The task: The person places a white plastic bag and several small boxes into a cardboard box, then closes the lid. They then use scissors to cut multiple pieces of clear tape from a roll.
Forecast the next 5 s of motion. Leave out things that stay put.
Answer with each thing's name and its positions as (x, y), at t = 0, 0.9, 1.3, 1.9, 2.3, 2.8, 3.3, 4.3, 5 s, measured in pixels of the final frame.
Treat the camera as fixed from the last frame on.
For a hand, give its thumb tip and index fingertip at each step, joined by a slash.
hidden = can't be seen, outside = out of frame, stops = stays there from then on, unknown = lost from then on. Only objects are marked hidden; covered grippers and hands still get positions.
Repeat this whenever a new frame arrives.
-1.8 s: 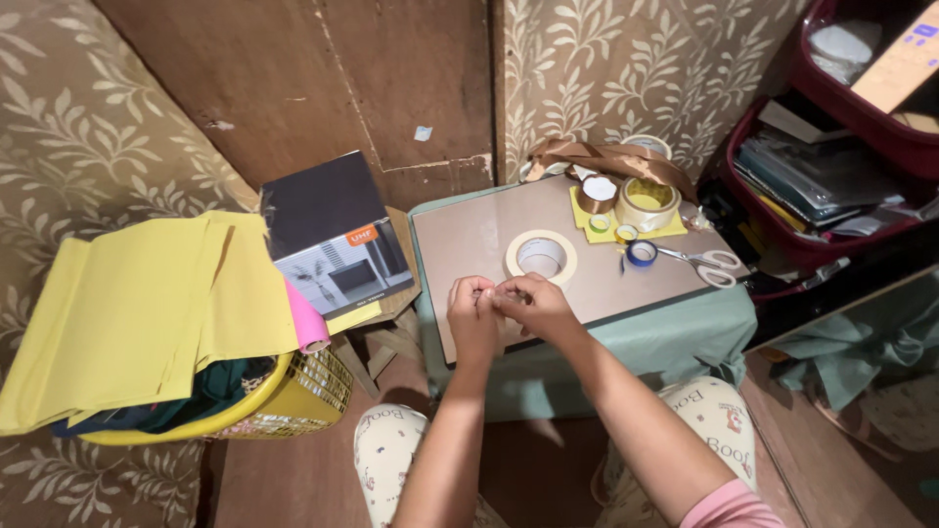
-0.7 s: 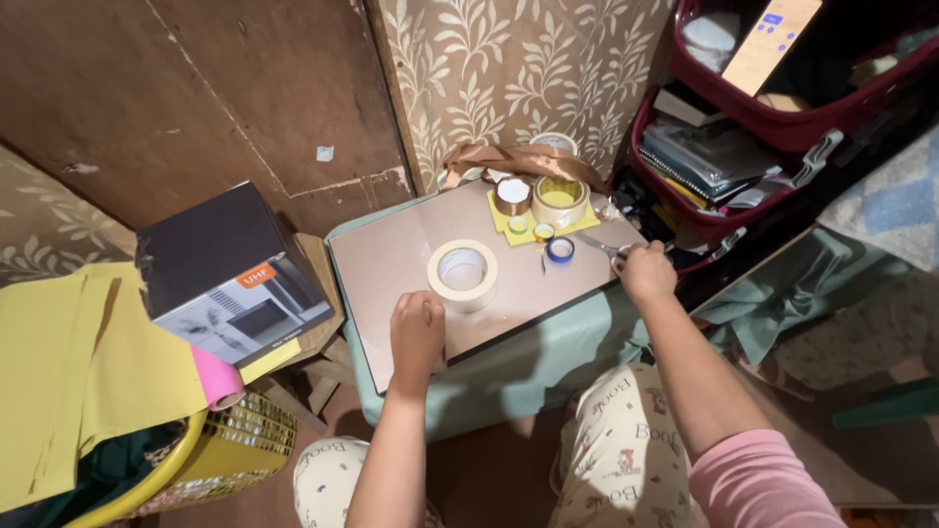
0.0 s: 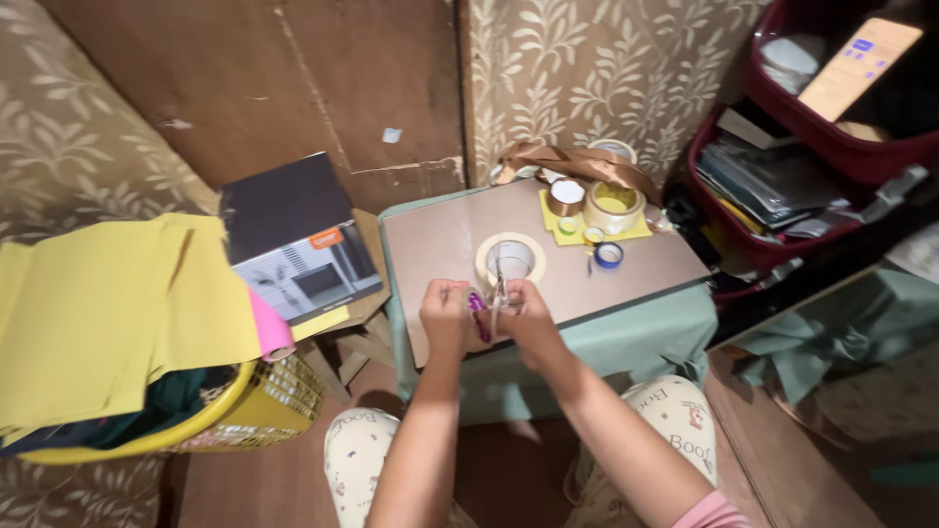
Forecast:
white-handled scissors: (500, 287) (529, 298) (531, 299) (531, 296) (535, 292) (532, 293) (518, 276) (508, 270) (508, 270)
clear tape roll with purple core: (481, 317) (479, 332) (483, 334) (483, 334) (483, 335) (477, 331) (501, 329) (632, 317) (551, 335)
left hand: (456, 290)/(461, 286) (482, 294)/(481, 263) (487, 297)/(482, 267) (490, 298)/(488, 284) (487, 300)/(487, 276) (476, 301)/(487, 272) (502, 306)/(506, 259) (644, 300)/(647, 249) (552, 301)/(555, 281)
right hand: (487, 316)/(501, 295) (549, 315)/(554, 303) (554, 311)/(554, 301) (554, 308)/(560, 299) (562, 304)/(566, 291) (563, 301)/(568, 287) (524, 281)/(523, 271) (685, 229)/(682, 224) (621, 222)/(623, 219)

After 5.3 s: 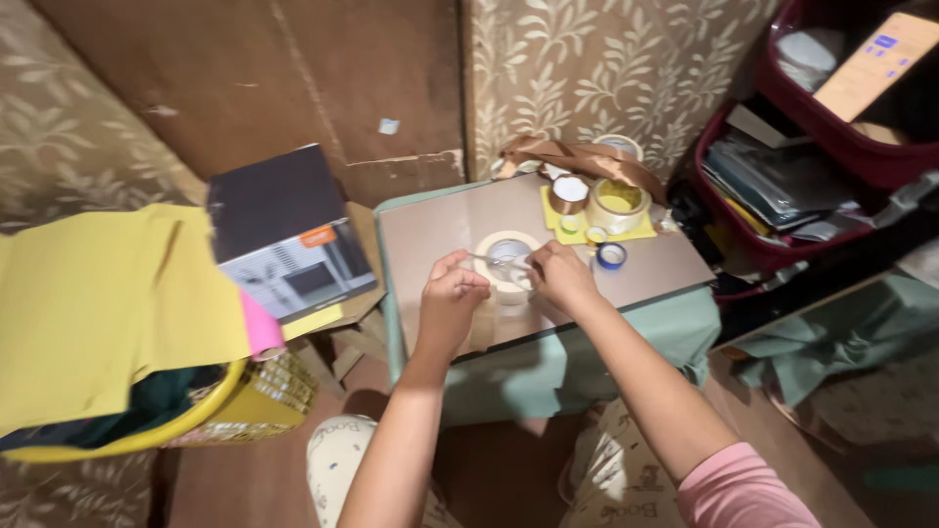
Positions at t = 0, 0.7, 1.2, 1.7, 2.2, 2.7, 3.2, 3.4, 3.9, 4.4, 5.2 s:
white-handled scissors: (506, 265) (451, 255) (464, 252) (464, 252) (505, 287) (482, 299) (481, 301) (488, 291) (496, 260) (446, 257) (446, 257)
clear tape roll with purple core: (480, 326) (467, 316) (467, 316) (463, 313) (462, 323) (467, 323) (467, 324) (467, 324) (465, 324) (465, 323) (446, 323)
left hand: (484, 289)/(485, 284) (460, 280)/(459, 274) (460, 292)/(451, 266) (455, 278)/(455, 275) (460, 292)/(462, 278) (463, 294)/(463, 277) (468, 289)/(463, 271) (467, 290)/(460, 263) (468, 286)/(464, 253) (471, 287)/(465, 254) (443, 282)/(437, 248)
right hand: (530, 273)/(532, 263) (473, 282)/(474, 252) (471, 273)/(480, 244) (472, 271)/(482, 246) (546, 301)/(542, 284) (533, 301)/(532, 286) (532, 291)/(537, 286) (538, 285)/(544, 277) (534, 266)/(541, 252) (485, 260)/(483, 260) (485, 269)/(498, 262)

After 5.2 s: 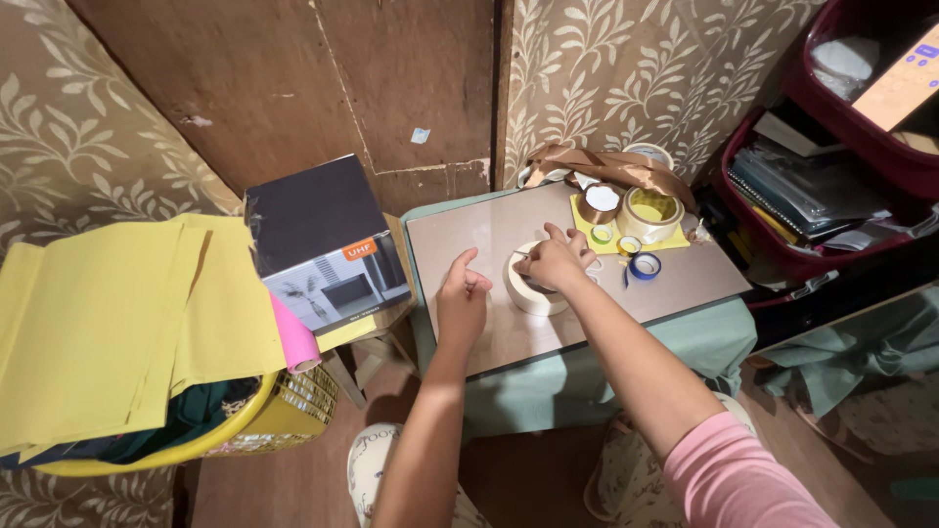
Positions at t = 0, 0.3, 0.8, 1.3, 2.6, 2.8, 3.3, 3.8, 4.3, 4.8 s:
white-handled scissors: (584, 265) (584, 265) (581, 275) (568, 314) (540, 295) (546, 285) (559, 285) (578, 250) (557, 247) (544, 244)
left hand: (481, 286)/(476, 251) (486, 285)/(473, 252) (483, 287)/(474, 252) (488, 291)/(471, 249) (490, 296)/(483, 263) (486, 286)/(487, 270) (500, 271)/(500, 269) (494, 267)/(497, 262) (494, 275)/(498, 267) (501, 279)/(493, 264)
right hand: (518, 273)/(530, 266) (518, 269)/(544, 253) (576, 277)/(580, 270) (570, 317)/(571, 290) (562, 298)/(561, 280) (569, 293)/(566, 271) (573, 292)/(568, 273) (577, 260)/(592, 247) (569, 266)/(570, 256) (563, 270)/(559, 250)

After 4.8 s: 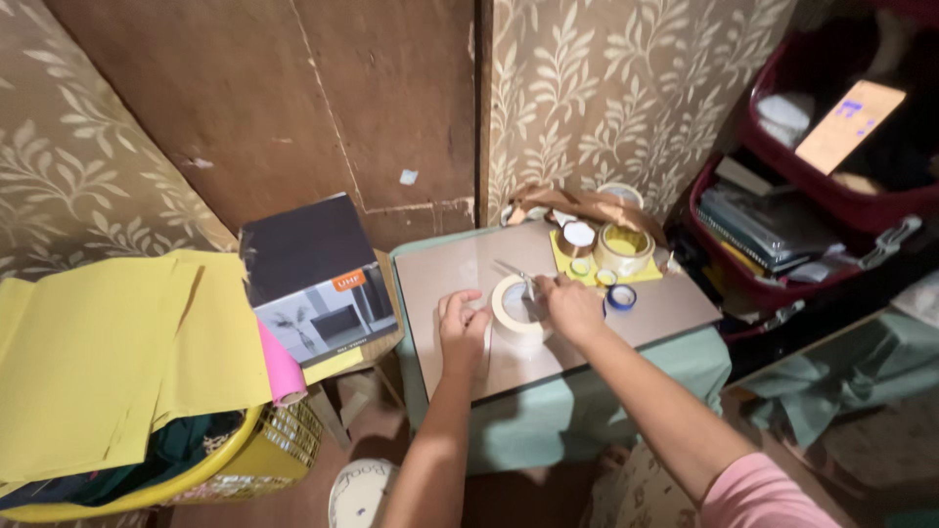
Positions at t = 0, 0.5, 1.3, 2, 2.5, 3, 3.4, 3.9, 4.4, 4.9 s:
left hand: (486, 313)/(478, 299) (487, 326)/(470, 295) (494, 312)/(505, 300) (484, 310)/(488, 290) (482, 317)/(482, 294) (480, 318)/(482, 295) (471, 319)/(472, 298) (469, 320)/(472, 305) (475, 319)/(477, 305) (474, 317)/(477, 313)
right hand: (545, 304)/(541, 286) (542, 313)/(546, 288) (553, 314)/(542, 293) (525, 304)/(531, 304) (525, 303)/(531, 302) (517, 307)/(527, 303) (530, 295)/(540, 283) (517, 304)/(525, 305) (514, 308)/(524, 299) (544, 285)/(546, 278)

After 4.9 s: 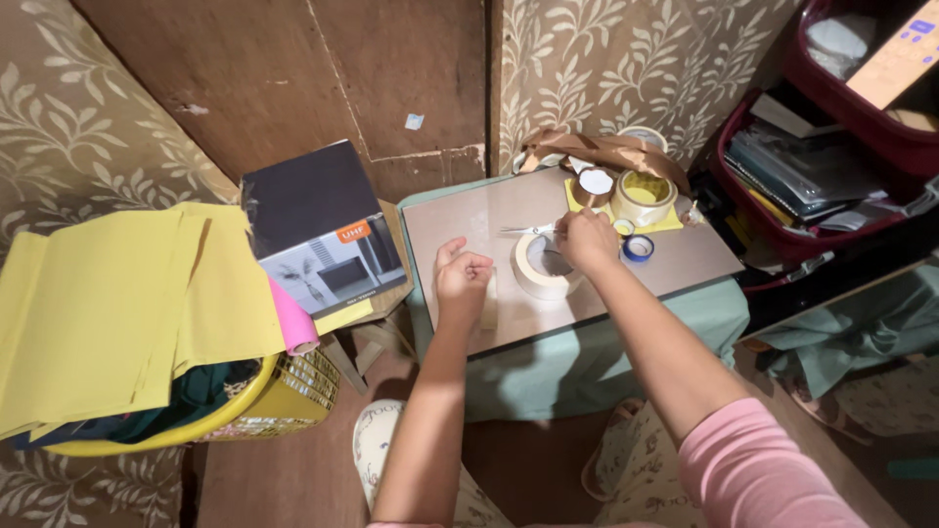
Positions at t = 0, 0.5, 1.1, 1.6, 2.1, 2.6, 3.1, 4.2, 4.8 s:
white-handled scissors: (538, 229) (539, 233) (512, 275) (497, 273) (527, 285) (522, 283) (539, 278) (557, 226) (523, 246)
clear tape roll with purple core: (489, 304) (487, 305) (487, 294) (480, 297) (480, 303) (486, 310) (490, 308) (511, 318) (490, 311)
left hand: (484, 271)/(487, 267) (484, 280)/(486, 276) (474, 268)/(472, 267) (472, 264)/(470, 257) (475, 283)/(480, 263) (484, 284)/(483, 266) (483, 287)/(481, 253) (508, 295)/(501, 243) (490, 282)/(473, 248)
right hand: (557, 237)/(559, 230) (565, 243)/(555, 228) (506, 289)/(516, 275) (493, 304)/(504, 283) (558, 306)/(560, 290) (549, 306)/(553, 292) (562, 304)/(567, 282) (541, 254)/(556, 223) (542, 266)/(545, 237)

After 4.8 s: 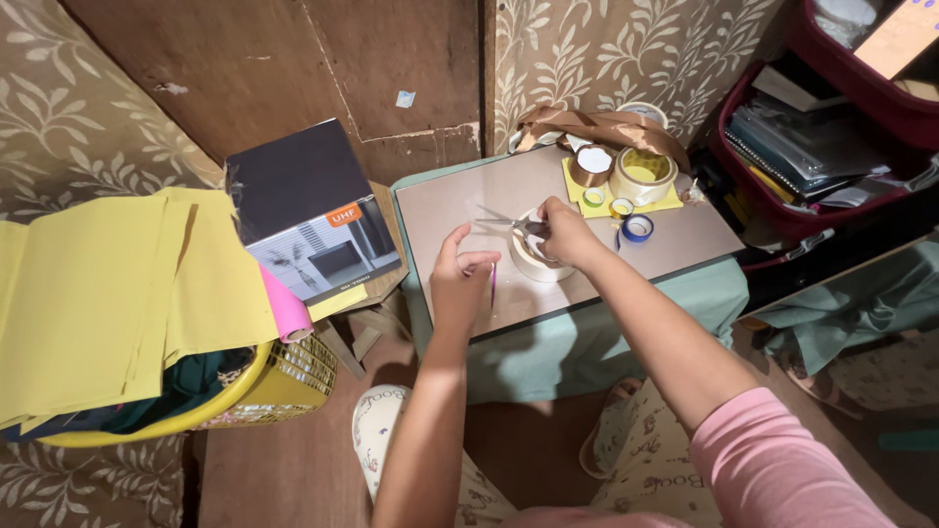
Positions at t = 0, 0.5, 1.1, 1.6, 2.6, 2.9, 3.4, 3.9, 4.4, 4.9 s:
white-handled scissors: (519, 224) (574, 208) (515, 259) (536, 262) (534, 262) (535, 264) (537, 262) (569, 246) (536, 205) (539, 190)
clear tape roll with purple core: (487, 292) (494, 291) (502, 279) (497, 283) (487, 298) (487, 299) (493, 296) (490, 299) (494, 302) (495, 309)
left hand: (486, 262)/(468, 228) (480, 260)/(468, 224) (488, 257)/(485, 254) (475, 256)/(480, 248) (467, 241)/(485, 247) (466, 239)/(485, 249) (468, 239)/(487, 250) (467, 237)/(486, 244) (482, 236)/(501, 242) (492, 274)/(493, 252)
right hand: (539, 245)/(542, 215) (563, 226)/(584, 207) (512, 284)/(528, 262) (541, 285)/(546, 273) (558, 281)/(559, 265) (559, 283)/(561, 268) (558, 283)/(565, 268) (571, 265)/(570, 245) (528, 231)/(540, 201) (542, 218)/(558, 196)

